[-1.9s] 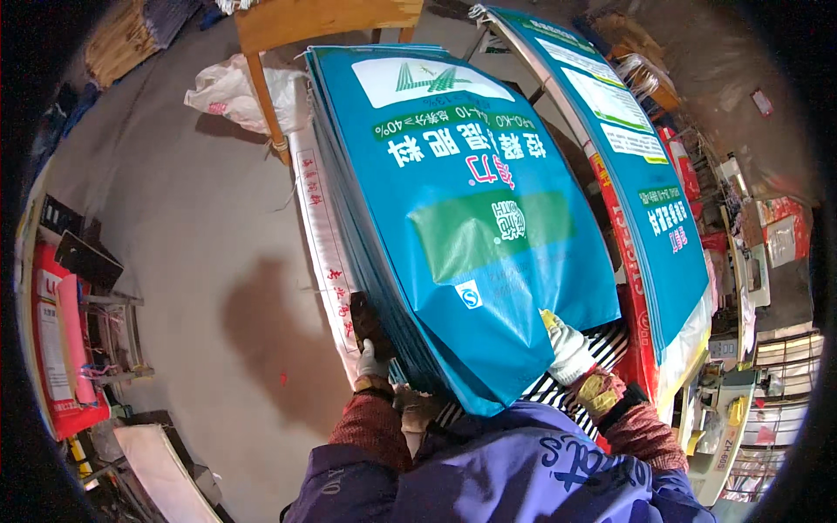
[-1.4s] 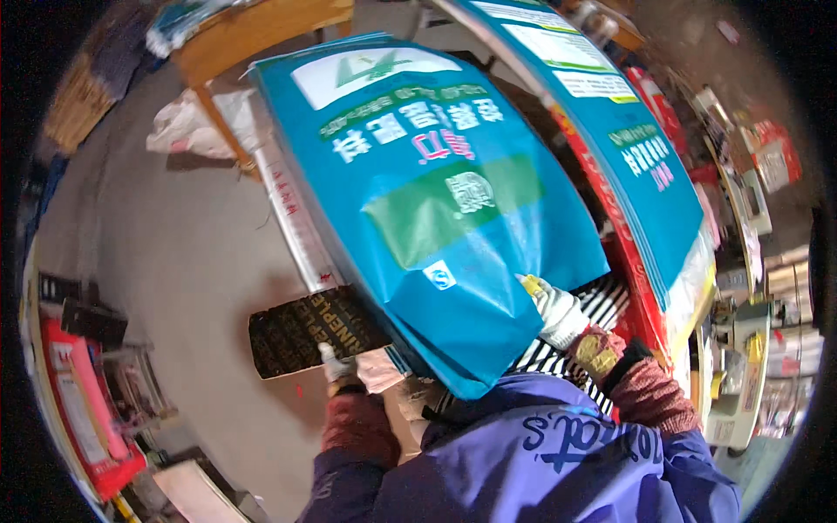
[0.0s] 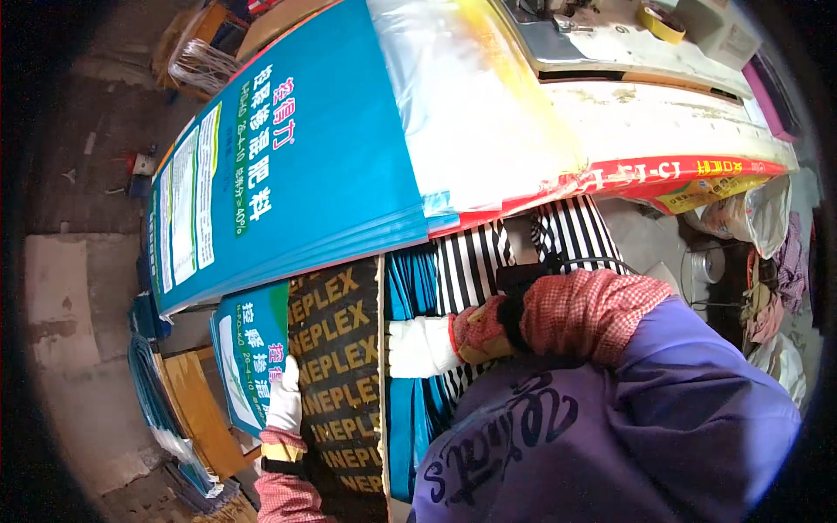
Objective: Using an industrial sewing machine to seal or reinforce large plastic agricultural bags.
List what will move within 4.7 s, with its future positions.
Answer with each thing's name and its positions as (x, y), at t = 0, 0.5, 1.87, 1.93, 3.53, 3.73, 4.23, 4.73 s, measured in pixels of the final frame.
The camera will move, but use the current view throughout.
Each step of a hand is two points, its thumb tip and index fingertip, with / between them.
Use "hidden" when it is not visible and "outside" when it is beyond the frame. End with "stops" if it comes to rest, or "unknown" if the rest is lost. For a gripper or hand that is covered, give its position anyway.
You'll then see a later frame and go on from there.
black board with yellow lettering: (339, 379) (358, 367) (364, 338) stops
teal fertilizer bag with clear plastic liner: (307, 146) (307, 146) (284, 150) (281, 153) (283, 121) (282, 134) (290, 124) (287, 152)
left hand: (291, 357)/(304, 371) (318, 322)/(314, 334) (383, 87)/(383, 103) (377, 83)/(378, 97) (265, 79)/(285, 84) (349, 61)/(362, 79) (222, 93)/(227, 100) (79, 234)/(91, 231)
right hand: (405, 369)/(401, 363) (406, 354)/(397, 339) (388, 109)/(402, 92) (382, 112)/(400, 96) (388, 88)/(414, 101) (384, 100)/(404, 105) (401, 111)/(399, 88) (387, 24)/(375, 28)

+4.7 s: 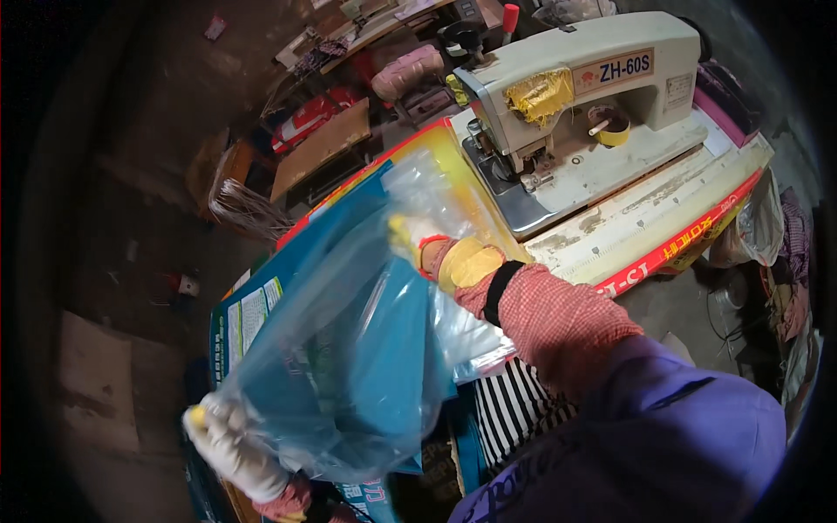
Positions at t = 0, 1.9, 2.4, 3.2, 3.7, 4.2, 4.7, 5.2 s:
teal fertilizer bag with clear plastic liner: (337, 320) (414, 320) (433, 330) (488, 314) (481, 321) (470, 314) (427, 264) (426, 228)
left hand: (219, 402)/(226, 400) (339, 104)/(338, 103) (359, 111)/(360, 107) (448, 178)/(456, 168) (444, 180)/(449, 172) (458, 209)/(458, 204) (389, 128)/(388, 110) (546, 320)/(529, 302)
right hand: (390, 220)/(383, 223) (481, 377)/(475, 365) (509, 304)/(505, 269) (600, 335)/(592, 324) (598, 322)/(589, 307) (601, 344)/(611, 351) (495, 237)/(497, 232) (479, 233)/(474, 238)

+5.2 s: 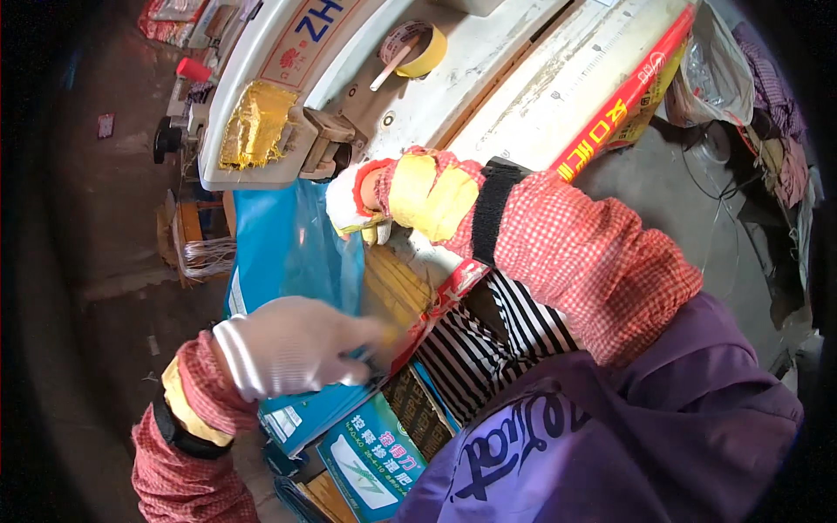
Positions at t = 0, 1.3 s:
teal fertilizer bag with clear plastic liner: (290, 261) (299, 300)
left hand: (371, 362)/(369, 331) (440, 423)/(429, 420)
right hand: (341, 238)/(346, 238) (382, 274)/(379, 274)

